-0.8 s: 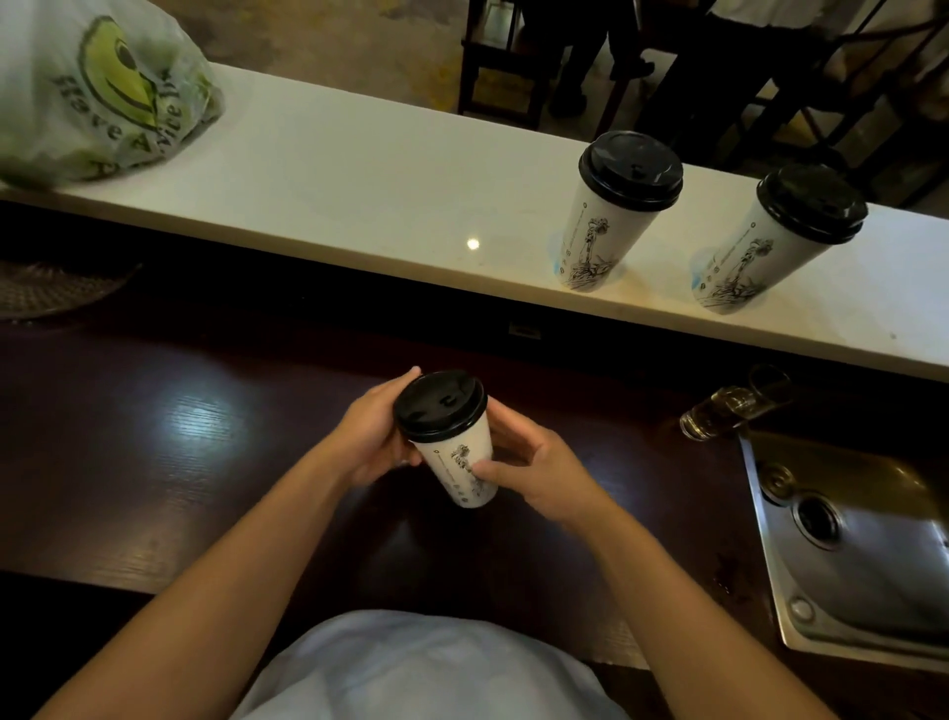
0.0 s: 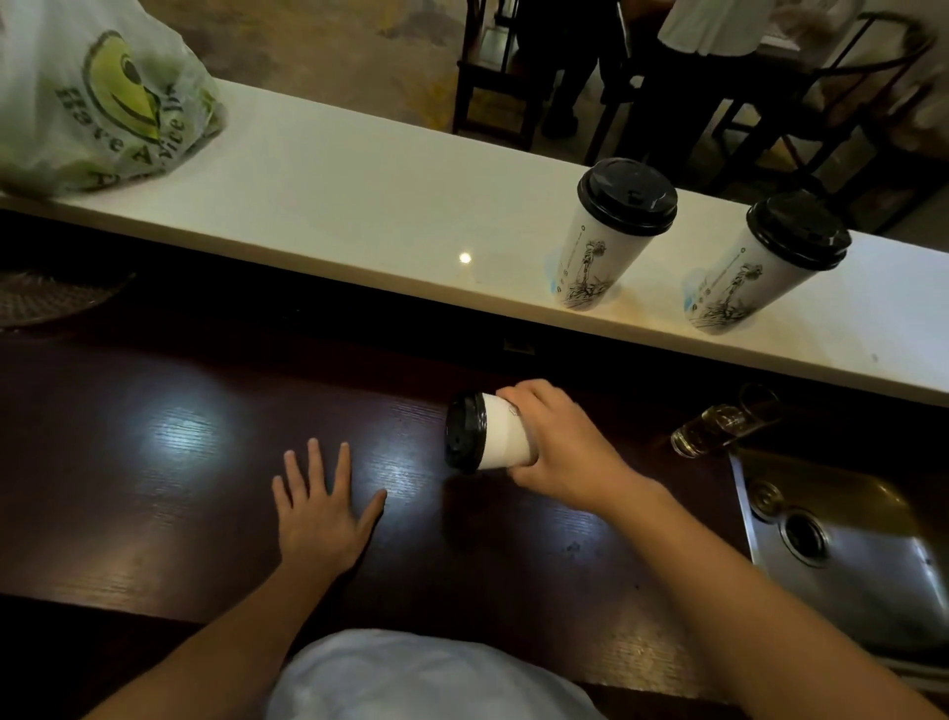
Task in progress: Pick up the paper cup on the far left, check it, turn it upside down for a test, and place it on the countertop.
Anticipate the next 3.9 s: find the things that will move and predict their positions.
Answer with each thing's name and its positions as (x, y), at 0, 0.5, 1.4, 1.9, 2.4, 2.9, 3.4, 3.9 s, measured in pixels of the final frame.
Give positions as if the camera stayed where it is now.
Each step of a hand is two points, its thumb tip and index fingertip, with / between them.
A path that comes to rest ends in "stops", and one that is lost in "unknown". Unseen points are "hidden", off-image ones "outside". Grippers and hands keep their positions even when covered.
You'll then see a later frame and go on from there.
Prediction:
white paper cup with black lid: (501, 434) (542, 401) (599, 410) (597, 407) (500, 362) (484, 335) (456, 195) (440, 197)
left hand: (382, 485)/(341, 450) (382, 488)/(342, 450) (382, 488)/(342, 450) (381, 489)/(339, 446) (426, 437)/(414, 397) (475, 379)/(471, 315) (430, 236)/(419, 164) (409, 229)/(402, 172)
right hand: (507, 473)/(496, 397) (530, 418)/(511, 381) (555, 421)/(560, 389) (568, 422)/(563, 403) (499, 416)/(500, 331) (481, 378)/(490, 321) (476, 229)/(467, 195) (466, 237)/(459, 208)

